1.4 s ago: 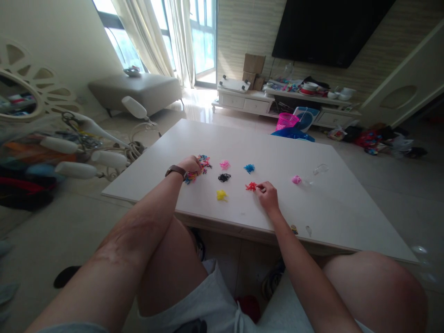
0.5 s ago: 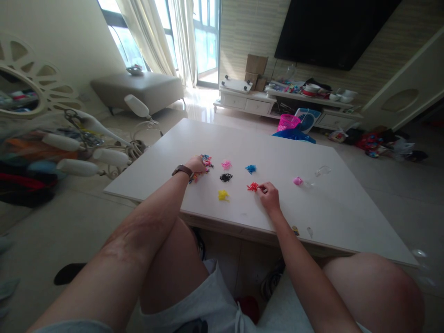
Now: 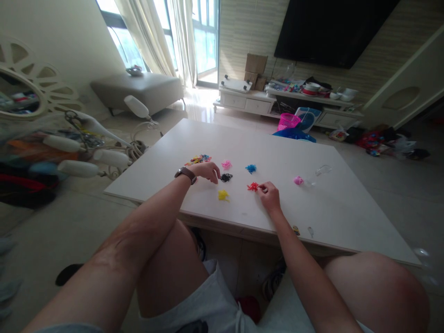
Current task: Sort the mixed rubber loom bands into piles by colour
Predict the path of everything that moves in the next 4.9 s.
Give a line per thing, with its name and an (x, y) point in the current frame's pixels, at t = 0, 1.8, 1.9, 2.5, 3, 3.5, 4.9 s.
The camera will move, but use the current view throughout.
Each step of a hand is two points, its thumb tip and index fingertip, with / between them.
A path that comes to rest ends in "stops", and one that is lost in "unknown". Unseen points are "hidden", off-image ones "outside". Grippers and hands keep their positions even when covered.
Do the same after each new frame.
yellow loom band: hidden hidden hidden (212, 168) (234, 168) (234, 166) (245, 165)
left hand: (216, 184)/(218, 180) (200, 170)/(198, 168) (201, 169)/(199, 167) (214, 171)/(212, 169) (234, 169)/(233, 171) (235, 167)/(233, 166) (232, 168)/(230, 166)
right hand: (260, 188)/(258, 190) (259, 188)/(258, 190) (259, 188)/(258, 190) (260, 188)/(258, 190) (236, 170)/(235, 168) (234, 165)/(234, 167) (245, 162)/(245, 163)

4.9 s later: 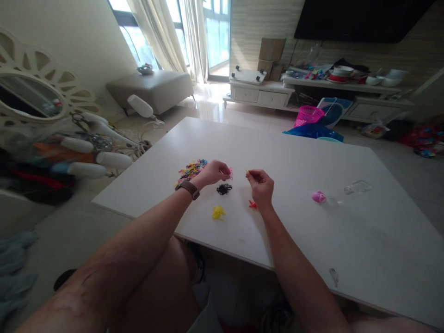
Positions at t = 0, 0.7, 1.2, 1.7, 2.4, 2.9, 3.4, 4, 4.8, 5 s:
yellow loom band: (247, 176) (236, 184) (220, 204) hidden hidden hidden hidden hidden hidden hidden
left hand: (231, 178)/(229, 176) (226, 182)/(225, 185) (223, 185)/(230, 184) (218, 173)/(221, 172) unknown
right hand: (247, 173)/(247, 173) (234, 183)/(236, 181) (221, 203)/(221, 203) (222, 201)/(221, 198) (228, 193)/(226, 192) stops

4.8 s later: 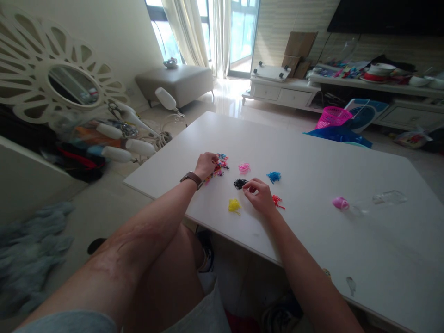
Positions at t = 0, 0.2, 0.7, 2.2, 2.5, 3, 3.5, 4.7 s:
pink loom band: hidden hidden hidden hidden (229, 163) (250, 173) (254, 175) (260, 178)
red loom band: hidden hidden hidden hidden hidden (251, 175) (255, 176) (260, 181)
left hand: (216, 165)/(219, 162) (216, 165)/(220, 163) (215, 162)/(218, 161) (225, 161)/(221, 159) (232, 166)/(229, 163) (252, 175)/(250, 171) (256, 177)/(254, 173) (262, 181)/(261, 175)
right hand: (245, 190)/(243, 191) (245, 190)/(243, 191) (245, 190)/(243, 191) (245, 191)/(243, 192) (244, 189)/(242, 189) (251, 179)/(252, 176) (259, 177)/(259, 177) (260, 179)/(260, 177)

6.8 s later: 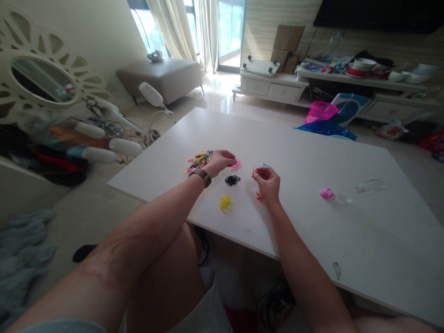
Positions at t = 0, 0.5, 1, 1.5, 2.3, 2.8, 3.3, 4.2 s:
red loom band: (253, 173) (259, 171) (266, 184) hidden hidden hidden hidden hidden
left hand: (240, 162)/(236, 159) (236, 157)/(233, 156) (230, 155)/(229, 154) (217, 146)/(214, 145) (211, 172)/(215, 170) (210, 171)/(212, 168) (209, 170)/(211, 166) (215, 162)/(212, 158)
right hand: (253, 172)/(256, 171) (260, 170)/(261, 170) (268, 184)/(266, 186) (266, 188)/(258, 189) (264, 182)/(258, 178) (263, 181)/(257, 179) stops

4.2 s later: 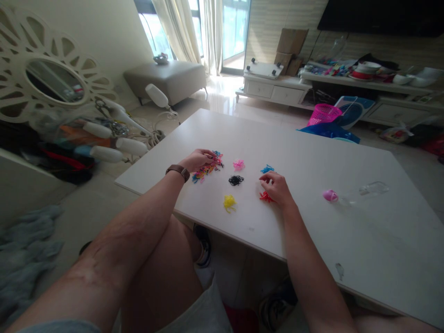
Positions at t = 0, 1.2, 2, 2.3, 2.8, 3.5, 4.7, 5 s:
left hand: (219, 162)/(216, 158) (214, 156)/(213, 153) (217, 169)/(211, 164) (213, 162)/(212, 159) (219, 159)/(215, 158) (221, 175)/(220, 170) (238, 170)/(242, 166) (247, 177)/(247, 173)
right hand: (263, 181)/(260, 182) (263, 182)/(259, 183) (262, 182)/(259, 183) (263, 182)/(259, 183) (262, 182)/(259, 183) (241, 189)/(240, 193) (247, 180)/(246, 182) (247, 178)/(246, 176)

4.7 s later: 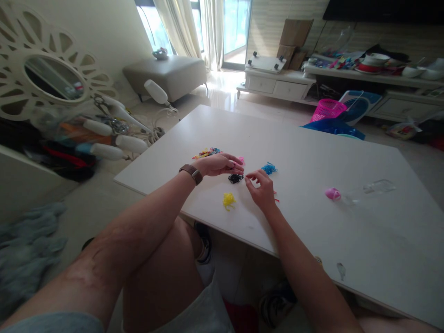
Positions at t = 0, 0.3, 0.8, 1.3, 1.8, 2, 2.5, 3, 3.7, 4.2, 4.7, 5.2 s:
left hand: (238, 168)/(242, 164) (247, 175)/(247, 171) (254, 173)/(248, 172) (240, 160)/(236, 159) (239, 157)/(237, 156) (231, 147)/(229, 146) (208, 154)/(206, 152) (198, 176)/(200, 169) (196, 170)/(199, 165) (194, 173)/(199, 166) (195, 170)/(198, 166) (209, 165)/(207, 162)
right hand: (247, 178)/(246, 180) (247, 176)/(247, 174) (248, 176)/(250, 179) (252, 175)/(252, 177) (248, 179)/(246, 180) (245, 180)/(243, 178) (241, 186)/(236, 181) (244, 183)/(241, 184) stops

